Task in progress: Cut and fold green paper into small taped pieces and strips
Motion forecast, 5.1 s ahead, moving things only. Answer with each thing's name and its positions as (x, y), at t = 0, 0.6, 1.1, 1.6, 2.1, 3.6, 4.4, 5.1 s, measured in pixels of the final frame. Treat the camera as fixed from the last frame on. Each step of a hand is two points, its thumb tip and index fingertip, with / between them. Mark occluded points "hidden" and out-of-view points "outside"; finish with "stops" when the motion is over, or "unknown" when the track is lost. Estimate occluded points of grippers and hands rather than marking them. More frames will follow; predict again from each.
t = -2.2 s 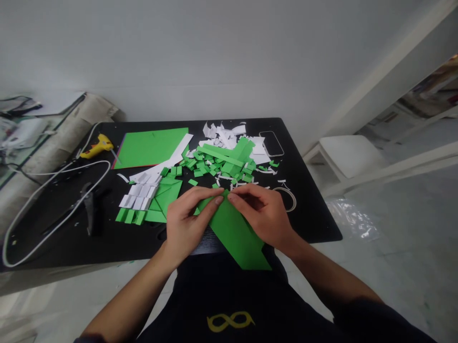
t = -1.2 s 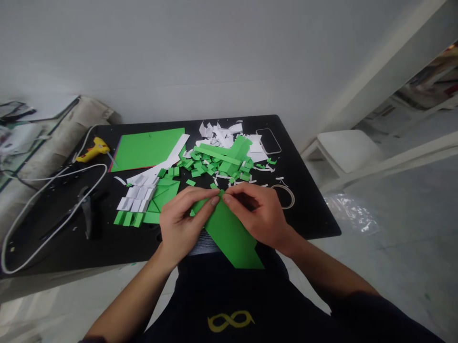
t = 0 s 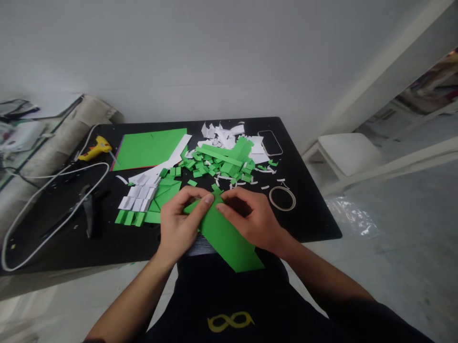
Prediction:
large green paper strip: (226, 234) (220, 237) (211, 222) (218, 220) (226, 217) (222, 219) (222, 227) (235, 230)
left hand: (210, 195)/(209, 199) (207, 219)/(214, 218) (182, 213)/(184, 210) (208, 216)/(217, 206) (212, 208)/(221, 203) (218, 206)/(223, 202) (216, 202)/(216, 205) (215, 195)/(213, 201)
right hand: (218, 206)/(219, 207) (217, 221)/(215, 222) (242, 212)/(241, 209) (229, 208)/(228, 204) (234, 199)/(236, 197) (227, 205)/(226, 206) (227, 203)/(232, 191) (221, 205)/(225, 204)

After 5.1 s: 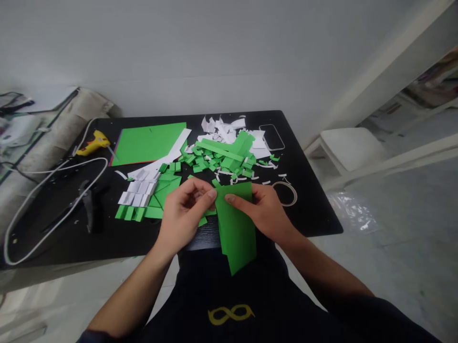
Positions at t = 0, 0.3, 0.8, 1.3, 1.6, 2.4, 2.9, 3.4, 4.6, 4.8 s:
large green paper strip: (236, 225) (241, 230) (230, 216) (251, 243) (232, 233) (236, 233) stops
left hand: (215, 190)/(214, 196) (224, 191)/(222, 198) (199, 182)/(197, 189) (219, 231)/(228, 231) (219, 227)/(225, 216) (225, 224)/(233, 221) (221, 225)/(230, 222) (224, 229)/(236, 222) (223, 240)/(238, 228) (223, 241)/(240, 228)
right hand: (222, 200)/(226, 199) (216, 205)/(229, 209) (234, 230)/(235, 228) (242, 237)/(239, 244) (261, 196)/(242, 204) (250, 219)/(244, 218) (251, 217)/(244, 218) (250, 215)/(245, 217) (252, 236)/(240, 229) (251, 236)/(241, 229)

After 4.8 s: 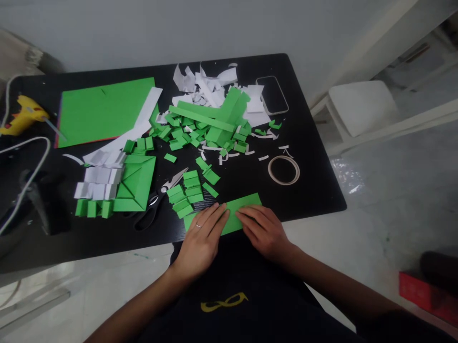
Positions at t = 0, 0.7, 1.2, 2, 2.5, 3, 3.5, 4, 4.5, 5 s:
large green paper strip: (229, 215) (229, 216) (228, 216) (230, 215) (225, 209) (226, 209) (224, 214) (221, 216) (219, 215) (224, 215)
left hand: (214, 227)/(232, 213) (216, 225)/(229, 213) (217, 225)/(230, 212) (219, 223)/(231, 211) (222, 223)/(238, 210) (227, 224)/(238, 209) (204, 235)/(218, 218) (186, 241)/(196, 231) stops
right hand: (245, 221)/(233, 215) (244, 221)/(235, 215) (245, 220)/(232, 216) (276, 207)/(264, 201) (247, 212)/(235, 206) (248, 209)/(236, 206) (248, 210)/(236, 206) (239, 210)/(237, 208) (214, 213)/(218, 218) (256, 195)/(261, 201)

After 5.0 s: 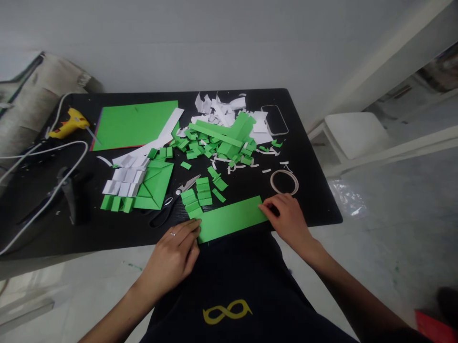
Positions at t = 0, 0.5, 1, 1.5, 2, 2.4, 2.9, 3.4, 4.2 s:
left hand: (195, 239)/(203, 234) (229, 219)/(226, 225) (222, 219)/(216, 229) (198, 231)/(190, 242) (205, 226)/(197, 236) (208, 225)/(200, 235) (209, 224)/(200, 235) (216, 243)/(219, 228) (203, 216)/(202, 211)
right hand: (259, 203)/(264, 210) (240, 209)/(240, 213) (239, 209)/(240, 213) (239, 210)/(240, 213) (221, 221)/(222, 224) (237, 215)/(237, 219) (267, 205)/(267, 208) (249, 233)/(242, 216) (248, 220)/(249, 213)

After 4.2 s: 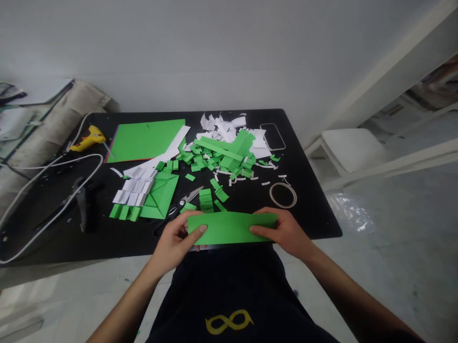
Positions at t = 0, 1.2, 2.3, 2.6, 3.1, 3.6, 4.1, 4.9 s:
large green paper strip: (230, 228) (231, 232) (240, 237) (241, 237) (242, 239) (244, 241) (245, 243) (253, 246)
left hand: (205, 226)/(205, 221) (209, 213)/(205, 209) (218, 210)/(215, 202) (218, 210)/(216, 202) (217, 210)/(216, 200) (219, 212)/(218, 201) (220, 214)/(221, 203) (220, 221)/(223, 211)
right hand: (248, 230)/(249, 224) (220, 240)/(227, 242) (219, 204)/(220, 203) (219, 204)/(221, 203) (218, 207)/(222, 203) (218, 205)/(222, 204) (217, 210)/(221, 210) (216, 216)/(221, 218)

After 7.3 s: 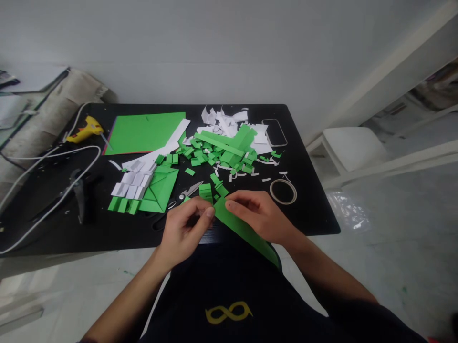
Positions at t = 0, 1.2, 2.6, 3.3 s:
large green paper strip: (247, 232) (230, 228) (209, 228) (207, 237)
left hand: (212, 210)/(212, 219) (198, 207)/(200, 212) (220, 210)/(216, 218) (220, 204)/(216, 213)
right hand: (225, 200)/(227, 216) (229, 223)/(228, 228) (222, 213)/(228, 202) (220, 217)/(223, 205)

